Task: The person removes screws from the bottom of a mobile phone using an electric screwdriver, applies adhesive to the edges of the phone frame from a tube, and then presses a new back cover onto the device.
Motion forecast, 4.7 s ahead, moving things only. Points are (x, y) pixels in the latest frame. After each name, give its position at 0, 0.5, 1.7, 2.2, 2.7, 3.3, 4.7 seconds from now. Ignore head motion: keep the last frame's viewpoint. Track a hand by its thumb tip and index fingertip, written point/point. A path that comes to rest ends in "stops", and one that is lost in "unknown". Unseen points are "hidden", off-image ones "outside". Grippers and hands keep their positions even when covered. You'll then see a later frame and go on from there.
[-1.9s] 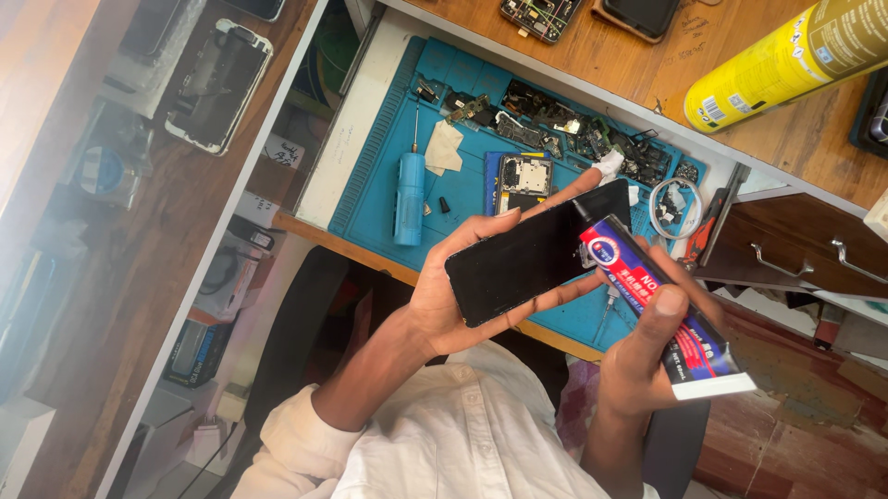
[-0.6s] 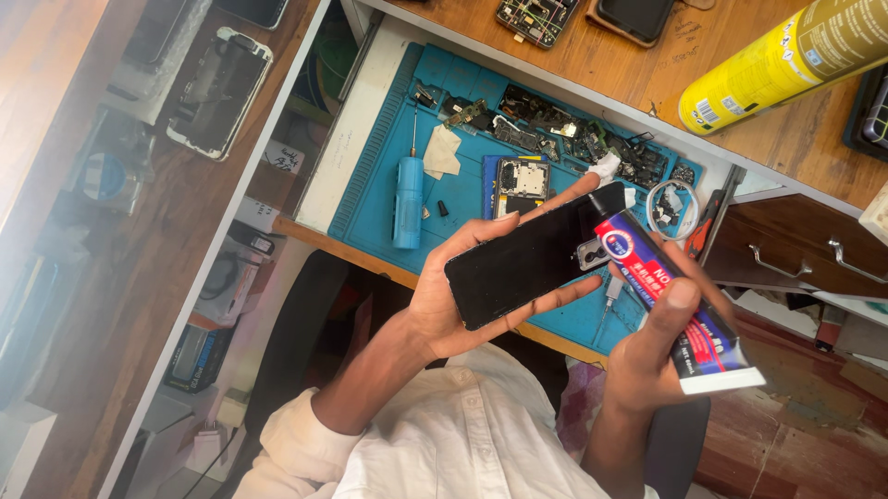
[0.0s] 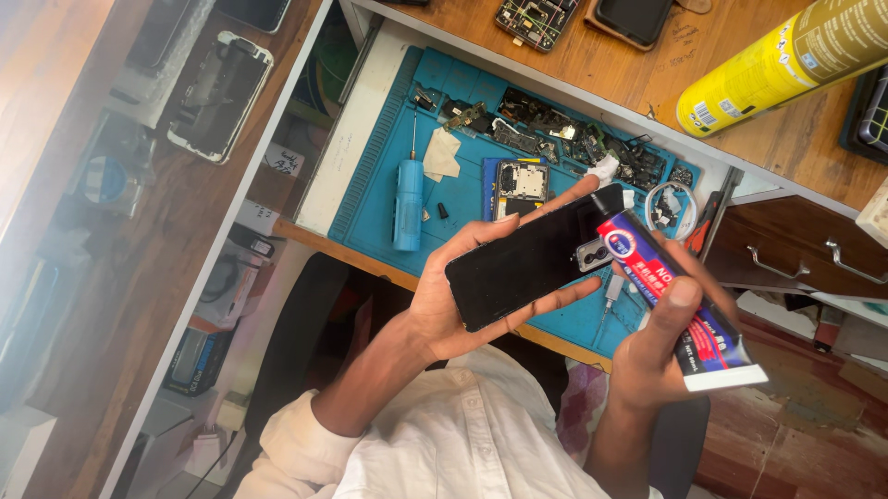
red and blue adhesive tube: (676, 298) (685, 295) (696, 298) (698, 299) (699, 296) (684, 258) (403, 240)
iridescent phone back cover with black inside: (534, 259) (534, 260) (538, 262) (538, 262) (535, 263) (481, 221) (347, 209)
left hand: (511, 214)/(590, 187) (511, 214)/(591, 188) (512, 220)/(592, 191) (510, 221)/(589, 189) (502, 231)/(584, 179) (506, 270)/(523, 235) (425, 262)/(409, 212)
right hand: (686, 286)/(681, 259) (694, 283)/(692, 257) (706, 284)/(701, 261) (712, 287)/(704, 262) (714, 286)/(700, 260) (733, 275)/(683, 228) (459, 226)/(449, 202)

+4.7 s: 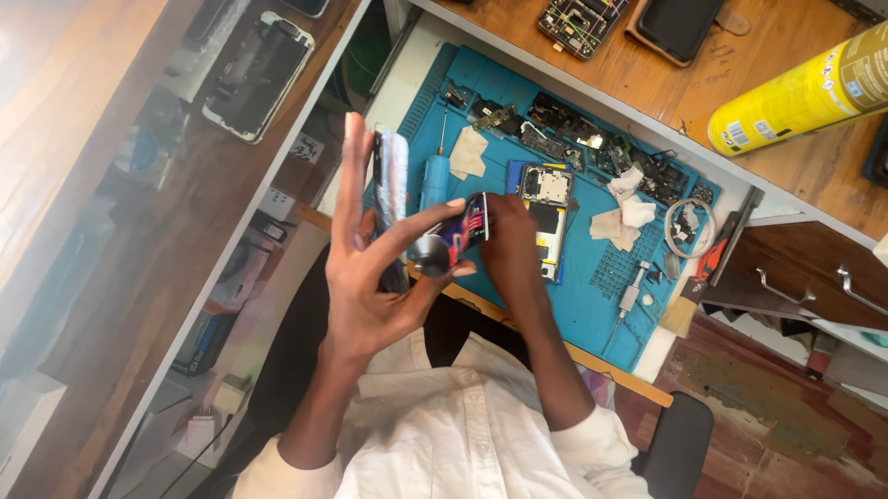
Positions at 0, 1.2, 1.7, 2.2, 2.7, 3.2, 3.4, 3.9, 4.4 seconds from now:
red and blue adhesive tube: (452, 237) (529, 239) (530, 238) (528, 238) (567, 279) (608, 292) (609, 293) (609, 284) (609, 284)
iridescent phone back cover with black inside: (391, 201) (476, 186) (477, 188) (477, 191) (528, 226) (539, 240) (533, 271) (534, 282) (595, 266)
small black tube cap: hidden (578, 264) (578, 262) (560, 265) (571, 281) (633, 236) (629, 233) stops
left hand: (462, 260)/(455, 209) (521, 262)/(529, 211) (520, 265)/(528, 214) (516, 269)/(526, 215) (560, 307)/(569, 254) (568, 304)/(514, 165) (550, 315)/(554, 182) (497, 202)/(548, 162) (483, 171)/(526, 168)
right hand: (484, 225)/(476, 200) (574, 270)/(593, 246) (572, 268)/(591, 245) (564, 272)/(584, 251) (555, 296)/(585, 253) (626, 262)/(643, 261) (624, 258)/(633, 257) (580, 282)/(512, 274) (638, 283)/(570, 242)

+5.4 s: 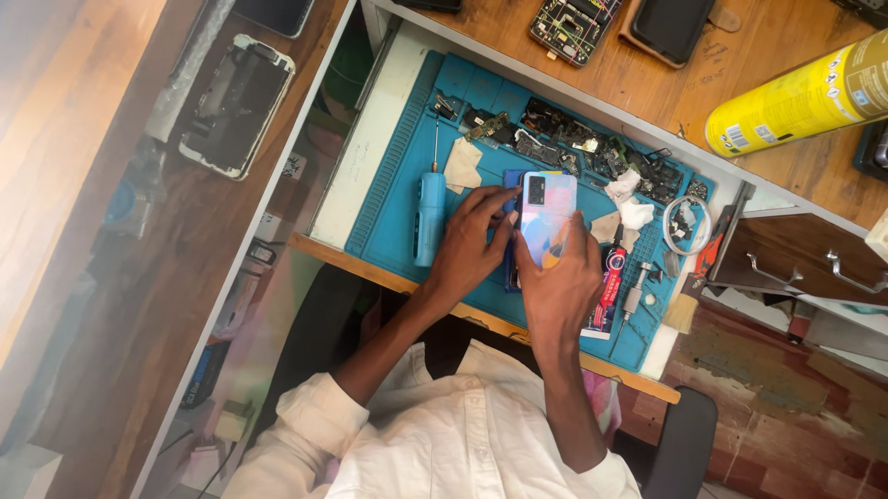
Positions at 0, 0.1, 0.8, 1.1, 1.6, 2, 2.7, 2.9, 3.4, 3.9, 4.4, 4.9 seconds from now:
iridescent phone back cover with black inside: (547, 226) (546, 227) (543, 226) (542, 226) (542, 228) (541, 229) (541, 231) (540, 232) (540, 233) (538, 233) (537, 237) (550, 246)
flat blue and yellow package: (512, 208) (512, 208) (512, 208) (512, 208) (512, 208) (512, 208) (512, 208) (512, 208) (512, 208) (512, 208) (512, 208) (525, 230)
left hand: (513, 216)/(517, 189) (514, 217)/(519, 189) (517, 220)/(519, 191) (514, 219)/(519, 191) (517, 218)/(518, 191) (517, 218)/(525, 193) (525, 229)/(521, 201) (524, 229)/(519, 202) (516, 222)/(522, 196) (517, 228)/(521, 202) (518, 244)/(521, 199) (537, 251)/(523, 185)
right hand: (519, 237)/(579, 211) (520, 237)/(578, 212) (517, 235)/(569, 206) (517, 236)/(568, 207) (516, 237)/(568, 206) (515, 242)/(566, 208) (515, 246)/(568, 209) (515, 247)/(568, 211) (513, 245)/(568, 212) (512, 248)/(565, 212) (559, 222)/(573, 210) (576, 237)/(578, 219)

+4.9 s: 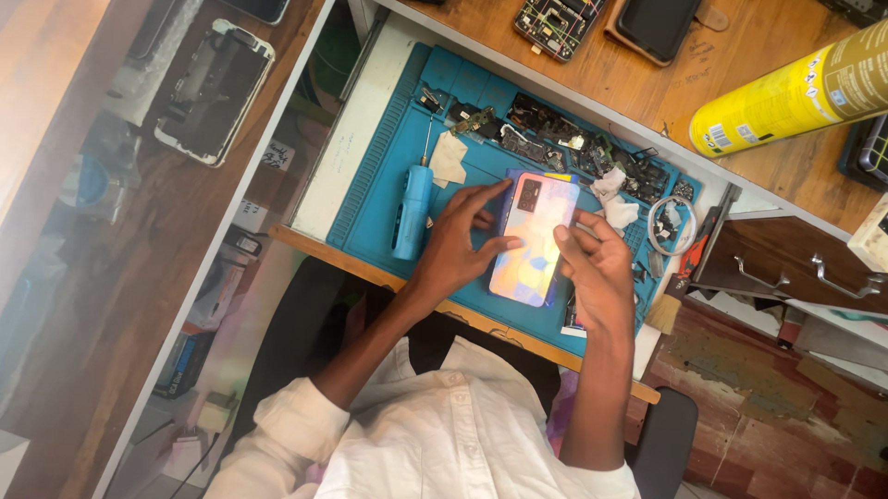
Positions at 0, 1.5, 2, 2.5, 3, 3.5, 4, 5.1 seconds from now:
iridescent phone back cover with black inside: (533, 240) (569, 301) (544, 257) (531, 251) (541, 272) (555, 294) (575, 297) (553, 277)
opened mobile phone body: (533, 241) (569, 301) (544, 257) (531, 251) (541, 272) (555, 294) (574, 288) (548, 272)
flat blue and yellow package: (505, 222) (552, 306) (511, 278) (500, 263) (522, 283) (554, 303) (603, 319) (552, 303)
left hand: (519, 244)/(505, 179) (534, 323)/(552, 287) (517, 283)/(528, 258) (506, 277)/(514, 249) (516, 295)/(526, 268) (537, 303)/(536, 273) (546, 315)/(542, 281) (520, 302)/(518, 274)
right hand: (559, 231)/(562, 213) (611, 286)/(603, 250) (581, 303)/(572, 258) (570, 296)/(573, 256) (581, 278)/(574, 249) (595, 272)/(579, 260) (628, 285)/(613, 250) (547, 276)/(561, 249)

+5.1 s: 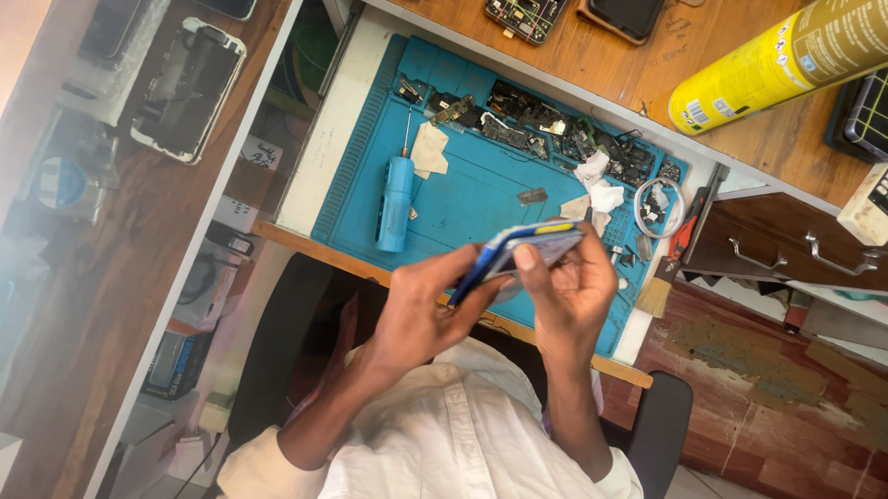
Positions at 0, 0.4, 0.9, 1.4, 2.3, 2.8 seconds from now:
iridescent phone back cover with black inside: (533, 259) (494, 253) (491, 218) (483, 230) (452, 232) hidden
opened mobile phone body: (529, 254) (494, 253) (491, 218) (483, 230) (446, 232) (497, 230)
flat blue and yellow package: (486, 261) (448, 243) (442, 208) (432, 223) (424, 229) (449, 221)
left hand: (501, 285)/(498, 258) (484, 252)/(479, 215) (483, 244)/(465, 178) (488, 246)/(481, 204) (460, 215)/(477, 194) (422, 205)/(479, 197)
right hand: (526, 258)/(542, 231) (516, 269)/(511, 227) (490, 295)/(516, 209) (475, 308)/(506, 218) (467, 278)/(499, 234) (515, 260)/(507, 238)

